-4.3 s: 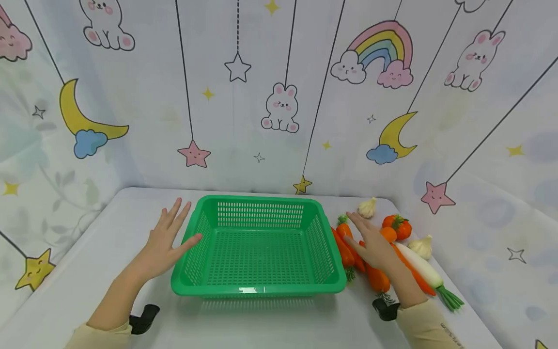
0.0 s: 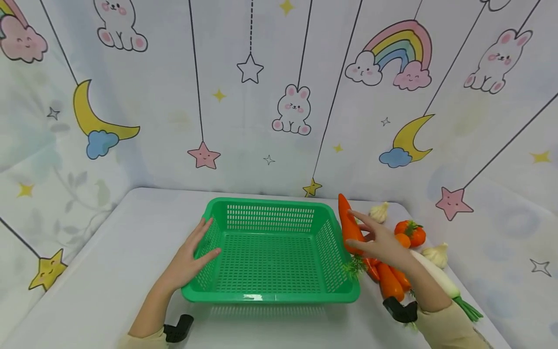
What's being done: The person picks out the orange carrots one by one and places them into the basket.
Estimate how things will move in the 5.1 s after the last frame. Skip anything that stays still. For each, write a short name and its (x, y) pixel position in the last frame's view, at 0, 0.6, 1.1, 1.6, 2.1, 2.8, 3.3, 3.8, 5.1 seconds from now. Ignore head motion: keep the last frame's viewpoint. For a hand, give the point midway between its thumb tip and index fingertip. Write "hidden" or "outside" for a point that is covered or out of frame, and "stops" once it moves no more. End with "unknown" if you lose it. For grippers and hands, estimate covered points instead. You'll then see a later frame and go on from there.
orange carrot with green top: (350, 227) (317, 227) (290, 229) (264, 246) (247, 253) (234, 255) (228, 257) (228, 255) (233, 254)
right hand: (350, 226) (316, 222) (286, 227) (259, 243) (239, 251) (227, 255) (225, 256) (224, 253) (256, 249)

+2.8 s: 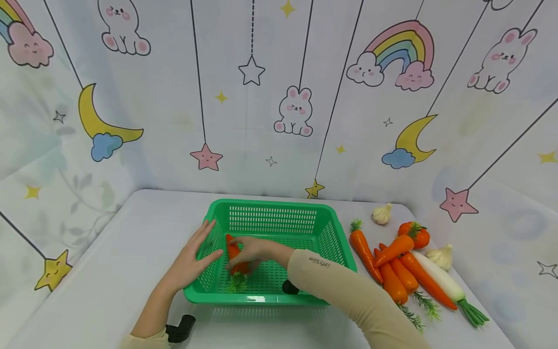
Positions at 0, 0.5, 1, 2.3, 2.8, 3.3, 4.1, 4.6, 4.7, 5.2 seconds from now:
right hand: (229, 256) (227, 258) (226, 254) (258, 250) (288, 255) (329, 242) (382, 223) (396, 224) (398, 224) (399, 231)

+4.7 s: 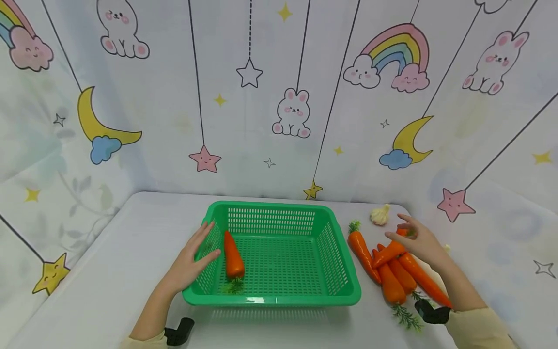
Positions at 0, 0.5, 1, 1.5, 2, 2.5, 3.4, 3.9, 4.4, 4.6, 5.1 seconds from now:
orange carrot with green top: (391, 252) (391, 252) (391, 252) (391, 252) (390, 252) (390, 252) (389, 244) (387, 233) (374, 229) (368, 226) (349, 222)
right hand: (396, 225) (397, 231) (398, 234) (397, 235) (394, 239) (394, 242) (397, 235) (390, 224) (376, 216) (370, 214) (350, 208)

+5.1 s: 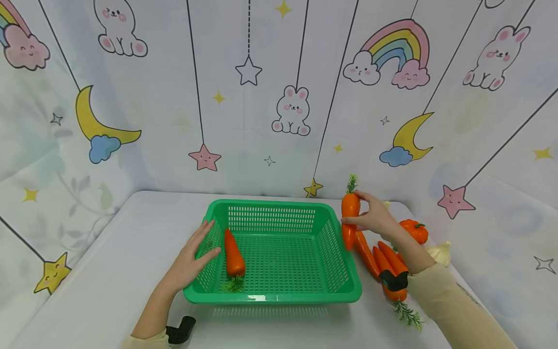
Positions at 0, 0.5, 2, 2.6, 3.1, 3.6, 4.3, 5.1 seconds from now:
orange carrot with green top: (350, 219) (324, 213) (258, 233) (250, 244) (244, 259) stops
right hand: (350, 205) (324, 200) (253, 222) (245, 232) (240, 246) (238, 247) (242, 238) (260, 217)

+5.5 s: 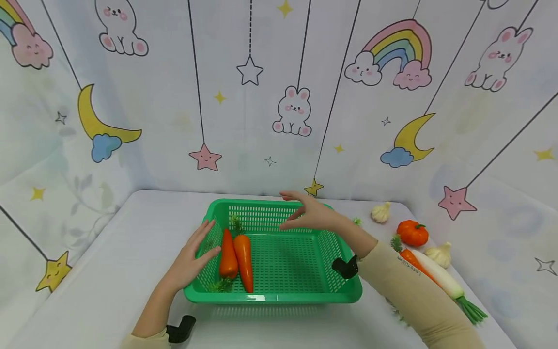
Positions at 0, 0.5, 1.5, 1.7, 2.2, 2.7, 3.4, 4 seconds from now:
right hand: (281, 210) (312, 211) (367, 215) (375, 219) (387, 234) (391, 248) (394, 260) (393, 266)

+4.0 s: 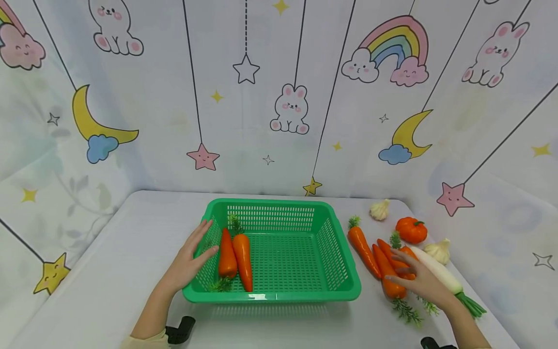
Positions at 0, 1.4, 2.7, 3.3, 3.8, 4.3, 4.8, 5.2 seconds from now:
orange carrot with green top: (388, 273) (385, 275) (387, 268) (384, 255) (375, 237) (355, 226) (331, 222) (310, 223)
right hand: (392, 263) (385, 278) (388, 268) (386, 255) (377, 239) (357, 226) (333, 223) (311, 224)

